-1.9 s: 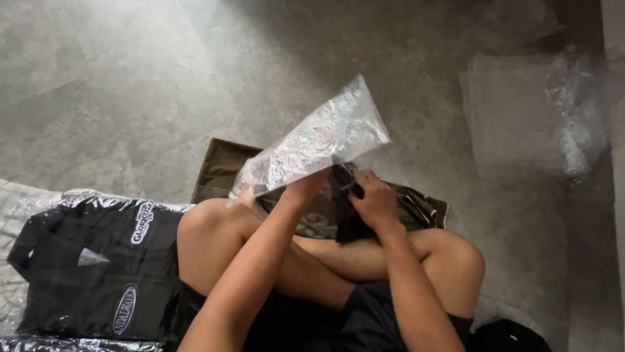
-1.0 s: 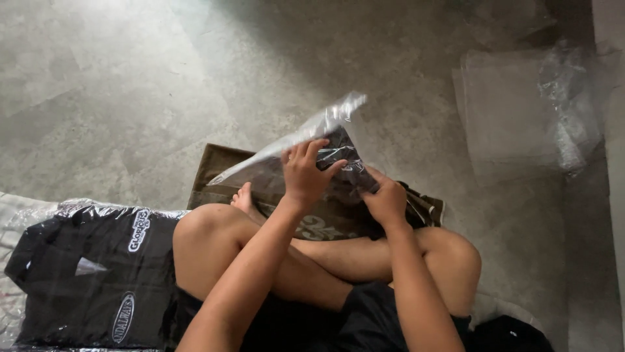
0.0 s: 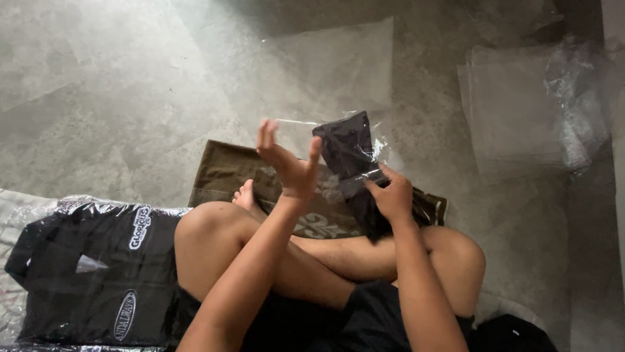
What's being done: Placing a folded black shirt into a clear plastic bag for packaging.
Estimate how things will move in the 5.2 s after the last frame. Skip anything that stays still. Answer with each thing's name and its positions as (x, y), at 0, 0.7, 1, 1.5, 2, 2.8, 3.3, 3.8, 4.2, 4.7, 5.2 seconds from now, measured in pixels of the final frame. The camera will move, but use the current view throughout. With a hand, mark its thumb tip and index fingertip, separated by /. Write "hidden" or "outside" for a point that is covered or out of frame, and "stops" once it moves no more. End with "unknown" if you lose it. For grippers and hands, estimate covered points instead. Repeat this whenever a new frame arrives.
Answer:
folded black shirt: (357, 174) (361, 173) (359, 175) (338, 170) (355, 172) (374, 166) (356, 167) (359, 177) stops
clear plastic bag: (337, 147) (364, 146) (349, 139) (333, 133) (355, 149) (366, 161) (358, 166) (363, 170) stops
left hand: (320, 138)/(278, 123) (357, 184)/(326, 147) (375, 192)/(368, 145) (361, 177)/(365, 171) (344, 160)/(325, 144) (323, 145)/(314, 147) (290, 149)/(308, 155) (330, 159)/(335, 183) (310, 149)/(312, 162) (346, 171)/(333, 165) (342, 172)/(326, 149)
right hand: (367, 182)/(374, 167) (363, 179)/(379, 170) (343, 192)/(366, 170) (348, 194)/(347, 192) (360, 181)/(376, 156) (375, 181)/(393, 153) (372, 180)/(387, 151) (367, 184)/(387, 161) (371, 175)/(391, 158) (360, 177)/(376, 157) (372, 179)/(382, 161)

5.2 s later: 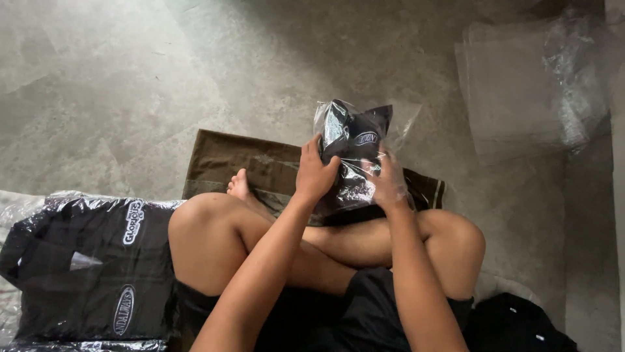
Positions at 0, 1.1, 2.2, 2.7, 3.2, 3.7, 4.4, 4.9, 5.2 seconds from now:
folded black shirt: (354, 161) (362, 162) (352, 170) (352, 171) (350, 172) (340, 162) (345, 138) (346, 139) (348, 131)
clear plastic bag: (359, 159) (362, 162) (352, 170) (351, 173) (349, 174) (340, 164) (344, 141) (346, 141) (348, 133)
left hand: (337, 160)/(319, 136) (351, 158)/(333, 132) (330, 145)/(323, 147) (317, 147)/(309, 151) (324, 162)/(314, 164) (306, 137)/(301, 145) (316, 131)/(309, 140) (322, 152)/(310, 163) (316, 169)/(312, 168)
right hand: (368, 166)/(378, 147) (341, 177)/(336, 163) (324, 172)/(332, 160) (323, 173)/(327, 151) (346, 171)/(375, 155) (333, 235)/(331, 219) (395, 160)/(404, 156) (395, 167)/(397, 169) (390, 171)/(395, 170)

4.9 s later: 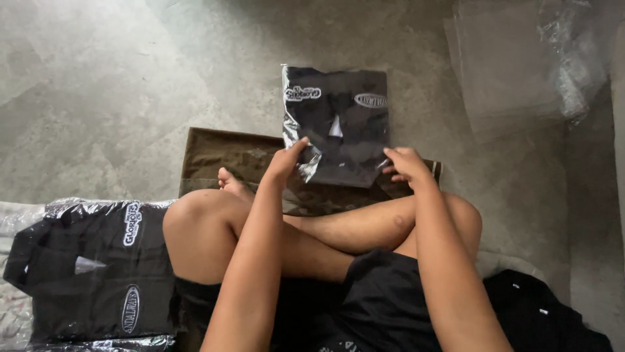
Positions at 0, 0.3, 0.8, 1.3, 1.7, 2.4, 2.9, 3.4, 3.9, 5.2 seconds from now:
folded black shirt: (336, 125) (337, 117) (337, 119) (337, 128) (338, 127) (340, 115) (341, 115) (338, 120) (339, 122) (322, 110)
clear plastic bag: (336, 127) (337, 119) (337, 121) (337, 130) (338, 129) (339, 118) (340, 118) (338, 122) (339, 126) (322, 112)
left hand: (310, 140)/(301, 152) (308, 158)/(304, 157) (307, 160)/(302, 159) (299, 163)/(298, 169) (300, 162)/(300, 170) (299, 155)/(288, 149) (294, 152)/(290, 147) (288, 162)/(284, 152) (292, 163)/(272, 153) (322, 148)/(331, 124)
right hand: (387, 150)/(390, 151) (383, 154)/(388, 153) (382, 158)/(392, 151) (381, 169)/(386, 169) (378, 168)/(382, 176) (383, 160)/(381, 161) (384, 152)/(382, 155) (375, 166)/(375, 172) (379, 167)/(384, 176) (369, 130)/(351, 130)

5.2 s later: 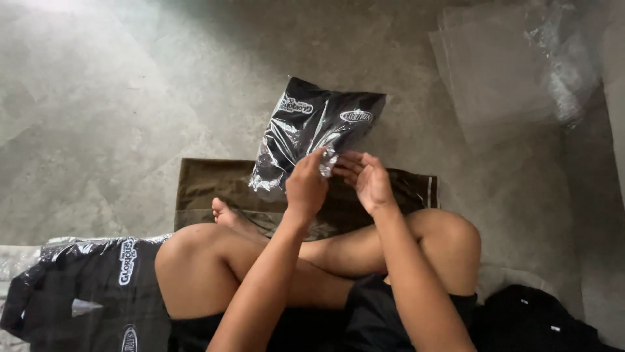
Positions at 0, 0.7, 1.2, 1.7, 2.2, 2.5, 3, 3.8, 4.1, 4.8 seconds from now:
folded black shirt: (314, 135) (325, 129) (320, 146) (319, 147) (318, 140) (319, 139) stops
clear plastic bag: (314, 137) (325, 132) (320, 154) (319, 151) (318, 144) (319, 143) (316, 137) (320, 137) stops
left hand: (317, 173)/(324, 149) (280, 155)/(279, 160) (278, 181)/(265, 147) (302, 193)/(297, 178) (305, 205)/(312, 193) (312, 222)/(313, 194) (301, 189)/(298, 192) (274, 186)/(274, 186) (276, 184)/(275, 183) (265, 178)/(269, 174)
right hand: (363, 153)/(345, 153) (356, 153)/(367, 158) (360, 171)/(374, 150) (335, 204)/(341, 197) (338, 212)/(342, 194) (339, 214)/(338, 202) (340, 181)/(344, 183) (351, 173)/(354, 177) (354, 190)/(356, 184) (375, 163)/(375, 164)

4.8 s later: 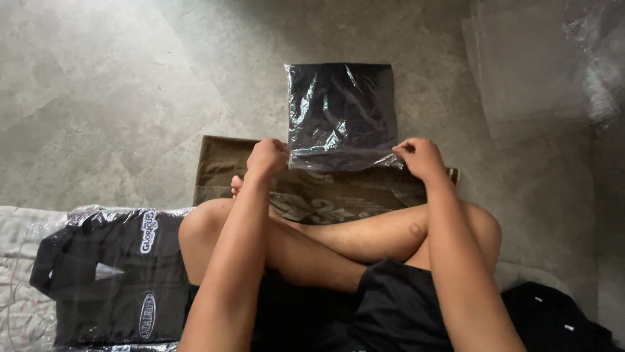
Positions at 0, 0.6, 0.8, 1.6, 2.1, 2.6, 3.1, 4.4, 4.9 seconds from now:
left hand: (285, 158)/(289, 154) (341, 177)/(344, 164) (333, 178)/(347, 156) (327, 173)/(340, 153) (320, 166)/(317, 154) (312, 160)/(308, 151) (304, 157)/(299, 150) (340, 175)/(346, 151) (331, 150)/(332, 145)
right hand: (396, 148)/(395, 149) (389, 145)/(393, 149) (391, 147)/(395, 148) (359, 172)/(358, 159) (375, 165)/(379, 157) (380, 163)/(389, 156) (357, 169)/(352, 158) (358, 167)/(357, 138) (356, 164)/(355, 140)

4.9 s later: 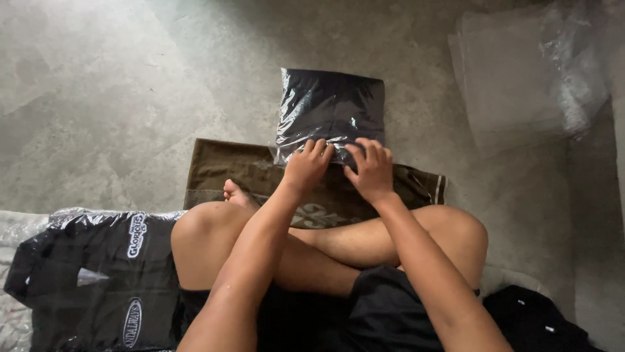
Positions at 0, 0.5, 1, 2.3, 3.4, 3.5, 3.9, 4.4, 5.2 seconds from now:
folded black shirt: (330, 118) (333, 76) (344, 157) (329, 136) (337, 157) (338, 156) (336, 158) (338, 161) (338, 165)
clear plastic bag: (330, 118) (333, 76) (342, 157) (329, 136) (338, 154) (338, 153) (336, 156) (338, 159) (338, 163)
left hand: (325, 156)/(327, 150) (275, 98)/(284, 100) (294, 146)/(289, 152) (294, 141)/(285, 142) (323, 149)/(301, 123) (327, 156)/(307, 131) (316, 148)/(300, 129) (302, 145)/(289, 147) (304, 149)/(288, 148)
right hand: (349, 169)/(349, 146) (408, 137)/(416, 130) (381, 144)/(388, 157) (411, 135)/(390, 152) (350, 163)/(367, 137) (347, 167)/(362, 144) (353, 160)/(366, 140) (378, 157)/(392, 149) (375, 157)/(395, 148)

